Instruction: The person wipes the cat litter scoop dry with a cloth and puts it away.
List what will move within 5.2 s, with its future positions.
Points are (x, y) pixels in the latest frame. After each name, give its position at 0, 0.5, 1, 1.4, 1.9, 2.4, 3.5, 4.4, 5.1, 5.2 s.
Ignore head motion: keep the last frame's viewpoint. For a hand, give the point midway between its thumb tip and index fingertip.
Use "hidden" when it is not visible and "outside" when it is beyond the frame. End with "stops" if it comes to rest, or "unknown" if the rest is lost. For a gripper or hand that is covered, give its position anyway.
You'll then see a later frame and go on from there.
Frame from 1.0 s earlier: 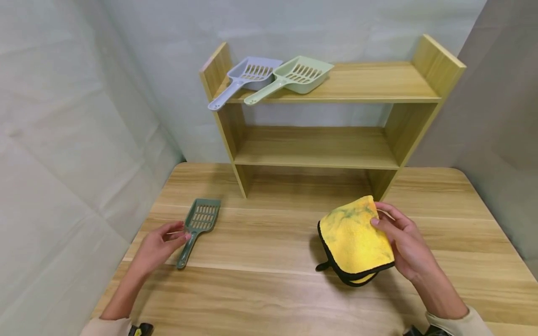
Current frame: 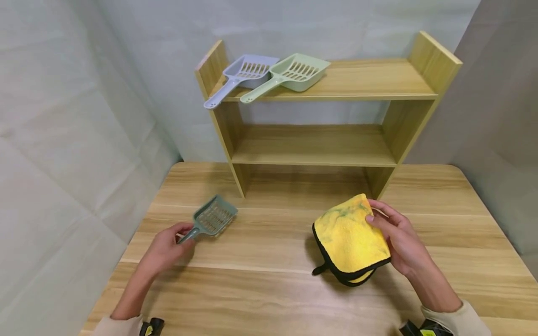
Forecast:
dark green litter scoop: (211, 219) (252, 211) (284, 204) (303, 203) (307, 210) (303, 211) (307, 219) (305, 216) (305, 221) (305, 221)
yellow cloth with black trim: (351, 239) (348, 238) (347, 240) (342, 248) (337, 241) (340, 235) (332, 243) (336, 238) (331, 244) (328, 245)
left hand: (185, 235) (223, 223) (257, 215) (275, 214) (281, 222) (278, 221) (291, 230) (284, 225) (288, 229) (290, 230)
right hand: (356, 211) (348, 210) (346, 211) (337, 217) (330, 215) (335, 207) (318, 212) (330, 208) (319, 215) (316, 216)

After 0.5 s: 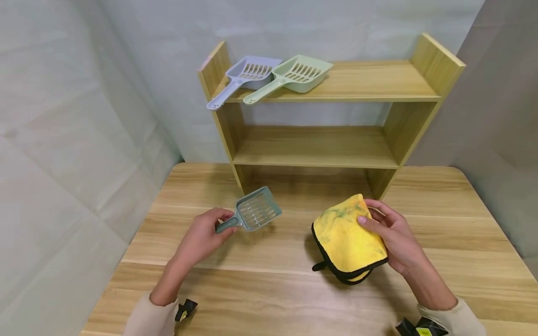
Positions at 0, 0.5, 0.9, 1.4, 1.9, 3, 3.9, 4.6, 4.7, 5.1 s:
dark green litter scoop: (253, 212) (286, 205) (304, 204) (308, 211) (305, 212) (308, 220) (306, 217) (307, 222) stops
yellow cloth with black trim: (350, 239) (349, 242) (344, 249) (338, 242) (342, 237) (333, 244) (338, 239) (332, 245) (330, 246) (328, 248)
left hand: (225, 224) (258, 216) (276, 215) (283, 223) (280, 221) (292, 231) (285, 226) (290, 230) (292, 231) (295, 231)
right hand: (350, 211) (348, 212) (338, 219) (332, 216) (336, 208) (320, 213) (332, 210) (320, 216) (318, 217) (314, 219)

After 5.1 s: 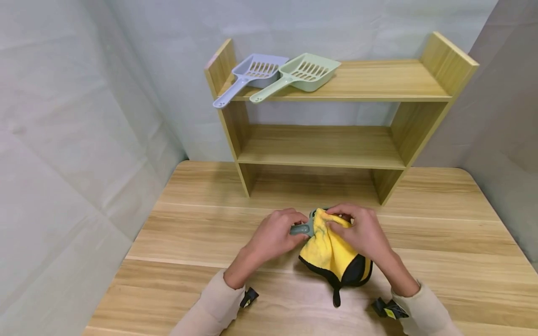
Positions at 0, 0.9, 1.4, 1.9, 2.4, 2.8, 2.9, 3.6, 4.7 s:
dark green litter scoop: (310, 225) (307, 219) (309, 222) (310, 225) (309, 220) (310, 220) (311, 221) (311, 225) (290, 210)
yellow cloth with black trim: (333, 249) (342, 244) (334, 250) (332, 253) (337, 248) (338, 249) (337, 249) (336, 251) (351, 229)
left hand: (299, 231) (282, 226) (292, 229) (297, 232) (286, 227) (288, 227) (290, 228) (296, 232) (263, 219)
right hand: (319, 220) (332, 216) (322, 222) (318, 225) (326, 221) (325, 222) (324, 222) (323, 223) (346, 203)

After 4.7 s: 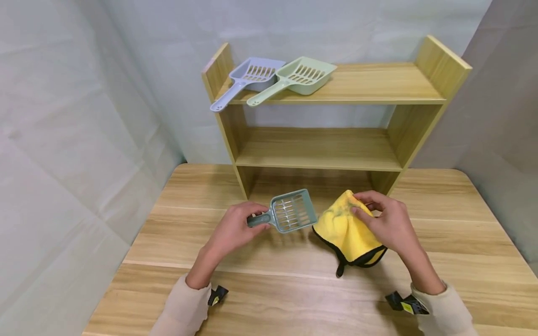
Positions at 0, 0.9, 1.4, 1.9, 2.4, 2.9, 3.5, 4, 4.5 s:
dark green litter scoop: (288, 212) (308, 219) (315, 216) (319, 213) (317, 218) (305, 221) (313, 219) (320, 216) (312, 220)
yellow cloth with black trim: (349, 231) (338, 234) (334, 238) (331, 239) (329, 243) (340, 238) (334, 243) (326, 246) (333, 247)
left hand: (261, 221) (278, 224) (283, 223) (288, 223) (285, 226) (275, 227) (281, 226) (288, 225) (281, 227)
right hand: (344, 205) (334, 202) (330, 202) (330, 203) (329, 214) (341, 214) (334, 215) (328, 219) (333, 220)

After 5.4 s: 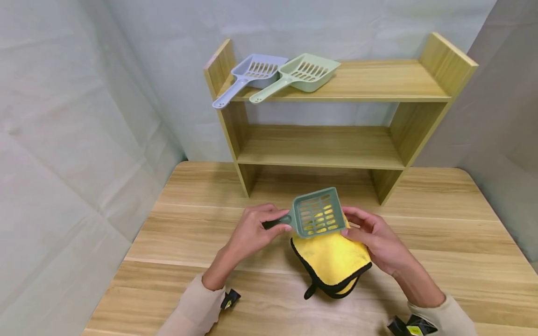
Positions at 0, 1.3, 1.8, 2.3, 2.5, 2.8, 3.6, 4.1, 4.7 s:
dark green litter scoop: (313, 214) (305, 215) (316, 211) (317, 215) (313, 219) (309, 228) (315, 230) (325, 230) (311, 227)
yellow cloth with black trim: (332, 252) (342, 250) (330, 247) (333, 245) (340, 241) (349, 236) (347, 234) (333, 239) (347, 236)
left hand: (282, 221) (275, 223) (285, 221) (286, 223) (282, 226) (277, 232) (283, 235) (292, 235) (280, 231)
right hand: (328, 223) (341, 221) (329, 221) (332, 217) (337, 215) (347, 211) (340, 210) (332, 214) (341, 211)

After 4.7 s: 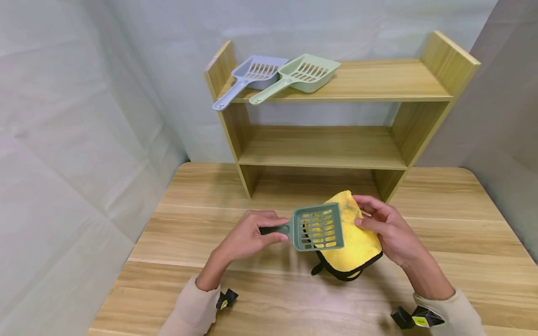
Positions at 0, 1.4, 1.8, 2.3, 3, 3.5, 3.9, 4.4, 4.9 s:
dark green litter scoop: (312, 228) (320, 233) (303, 220) (298, 202) (311, 198) (309, 203) (310, 204) (313, 202) (302, 202)
yellow cloth with black trim: (348, 237) (341, 242) (344, 240) (334, 241) (316, 251) (326, 248) (326, 247) (322, 256) (346, 240)
left hand: (281, 232) (287, 237) (273, 225) (269, 212) (282, 210) (281, 215) (281, 216) (285, 215) (272, 218)
right hand: (342, 212) (334, 217) (339, 215) (338, 223) (325, 232) (335, 227) (336, 228) (328, 234) (355, 220)

